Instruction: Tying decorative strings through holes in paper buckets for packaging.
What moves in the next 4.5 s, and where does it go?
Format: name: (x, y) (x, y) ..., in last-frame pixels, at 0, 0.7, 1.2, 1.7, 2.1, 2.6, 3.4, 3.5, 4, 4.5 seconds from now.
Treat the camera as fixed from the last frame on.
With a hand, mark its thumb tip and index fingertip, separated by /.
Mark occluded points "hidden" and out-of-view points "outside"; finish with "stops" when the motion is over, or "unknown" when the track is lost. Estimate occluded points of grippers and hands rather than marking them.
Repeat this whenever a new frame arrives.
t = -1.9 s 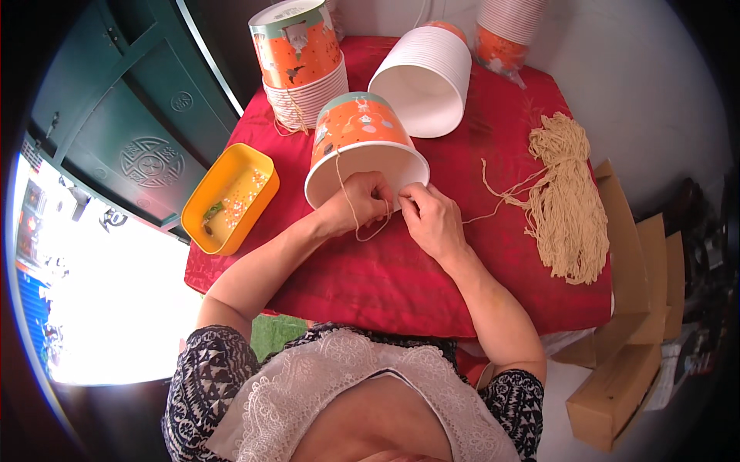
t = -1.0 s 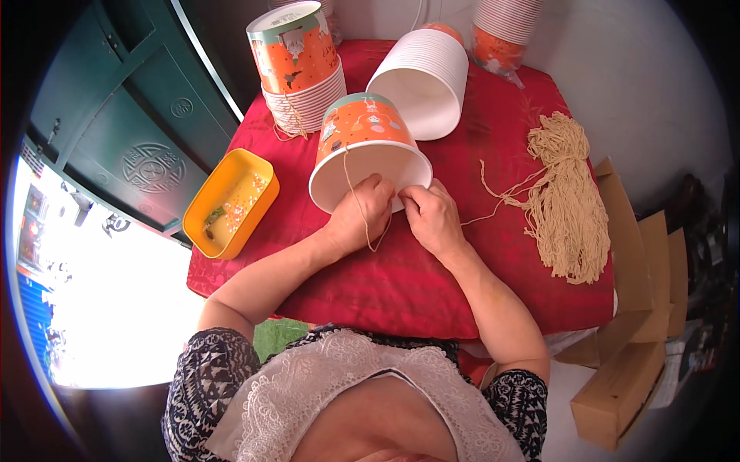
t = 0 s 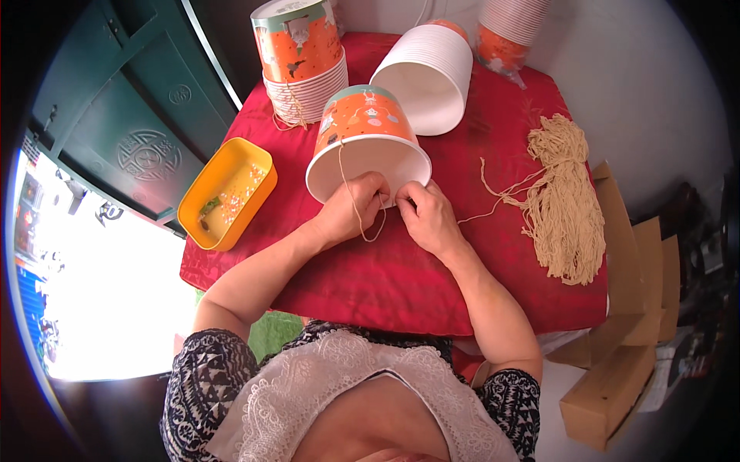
beige string handle: (358, 213) (350, 212) (354, 207) (358, 202) (368, 178) (371, 184) (370, 184) (372, 185) (377, 187) (383, 190)
right hand: (400, 200)/(402, 196) (403, 210)/(401, 202) (397, 208)/(398, 204) (395, 215)/(397, 208) (398, 208)/(408, 213) (411, 203)/(414, 199) (404, 203)/(405, 199) (403, 204)/(404, 201) (407, 205)/(405, 200) (432, 184)/(428, 189)

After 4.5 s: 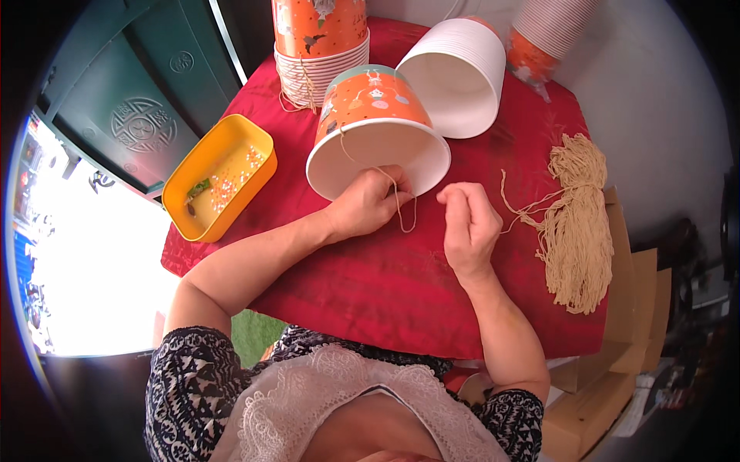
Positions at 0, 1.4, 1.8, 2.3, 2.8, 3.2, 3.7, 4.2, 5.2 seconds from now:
right hand: (453, 194)/(448, 198) (416, 202)/(420, 198) (417, 193)/(421, 196) (418, 194)/(422, 197) (417, 195)/(421, 196) (414, 200)/(417, 200) (414, 201)/(415, 198) (411, 200)/(412, 198) (423, 210)/(418, 202)

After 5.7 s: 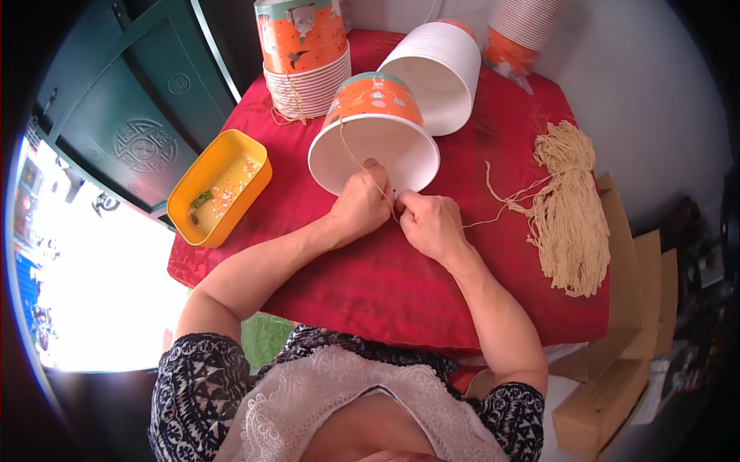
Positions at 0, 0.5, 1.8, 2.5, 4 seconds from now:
orange patterned paper bucket: (373, 131) (378, 131) (421, 102) (428, 104) (340, 106)
beige string handle: (380, 192) (386, 190) (424, 204) (427, 208) (381, 234)
left hand: (384, 189)/(381, 188) (387, 187)/(383, 186) (384, 87)/(400, 98) (413, 119)/(417, 109) (278, 137)/(309, 107)
right hand: (411, 210)/(405, 207) (424, 168)/(432, 168) (481, 151)/(479, 157) (435, 165)/(434, 177) (454, 160)/(454, 156)

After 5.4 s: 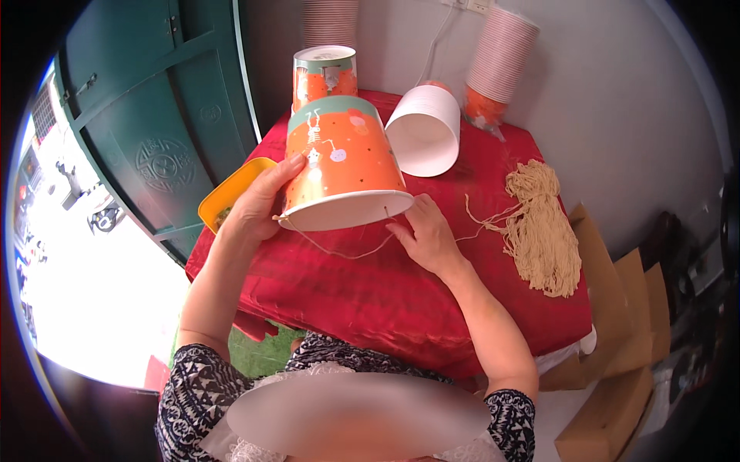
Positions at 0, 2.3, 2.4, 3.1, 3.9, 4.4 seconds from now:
orange patterned paper bucket: (341, 164) (325, 66) (326, 68) (326, 76) (324, 78) (317, 77)
beige string handle: (345, 255) (313, 125) (313, 128) (315, 132) (313, 132) (309, 133)
left hand: (294, 151)/(311, 160) (329, 82)/(282, 56) (330, 86)/(282, 58) (328, 96)/(284, 65) (327, 101)/(291, 67) (303, 49)/(305, 31)
right hand: (392, 224)/(397, 211) (400, 245)/(398, 242) (400, 245)/(398, 242) unknown

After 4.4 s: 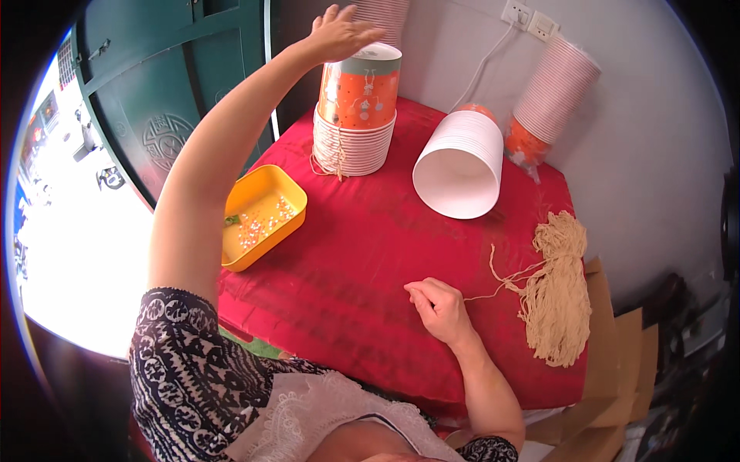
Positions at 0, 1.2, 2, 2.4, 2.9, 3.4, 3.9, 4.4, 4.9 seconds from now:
orange patterned paper bucket: (457, 182) (457, 182) (457, 182) (463, 187) (466, 189) (473, 213) (445, 247) (419, 241) (419, 241)
left hand: (354, 47)/(360, 26) (414, 91)/(418, 79) (422, 181)/(416, 172) (429, 185)/(424, 179) (431, 188)/(425, 190) (407, 155)/(415, 171) (418, 116)/(429, 132) (427, 117)/(438, 134) (441, 169)/(441, 179)
right hand: (409, 291)/(404, 287) (420, 285)/(414, 282) (486, 225)/(497, 218) (499, 204)/(507, 207) (502, 210)/(507, 212) (512, 236)/(505, 256) (495, 247)/(493, 268) (484, 278)/(485, 274) (475, 297)/(479, 294)

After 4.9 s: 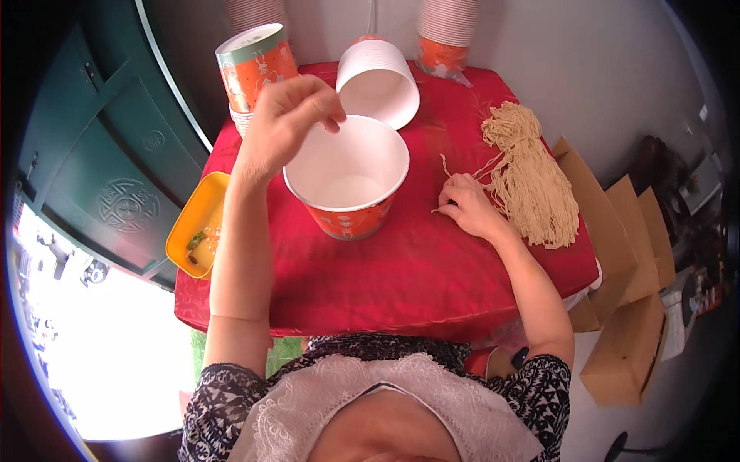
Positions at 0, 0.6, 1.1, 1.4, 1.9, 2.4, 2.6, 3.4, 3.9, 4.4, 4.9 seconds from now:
orange patterned paper bucket: (347, 174) (351, 154) (357, 149) stops
beige string: (445, 208) (448, 189) (415, 177) (426, 175) (431, 158) (429, 156) (428, 158) stops
left hand: (329, 100)/(336, 109) (326, 183)/(329, 178) (371, 199)/(383, 179) (383, 197)/(383, 188) (371, 180)/(367, 168) (359, 187)/(361, 184) (358, 188)/(361, 185) (358, 190)/(362, 185) (359, 192)/(362, 187) (360, 193)/(363, 188) (353, 190)/(357, 182)
right hand: (441, 209)/(443, 205) (376, 221)/(386, 216) (392, 192)/(398, 196) (395, 198)/(400, 198) (404, 195)/(412, 200) stops

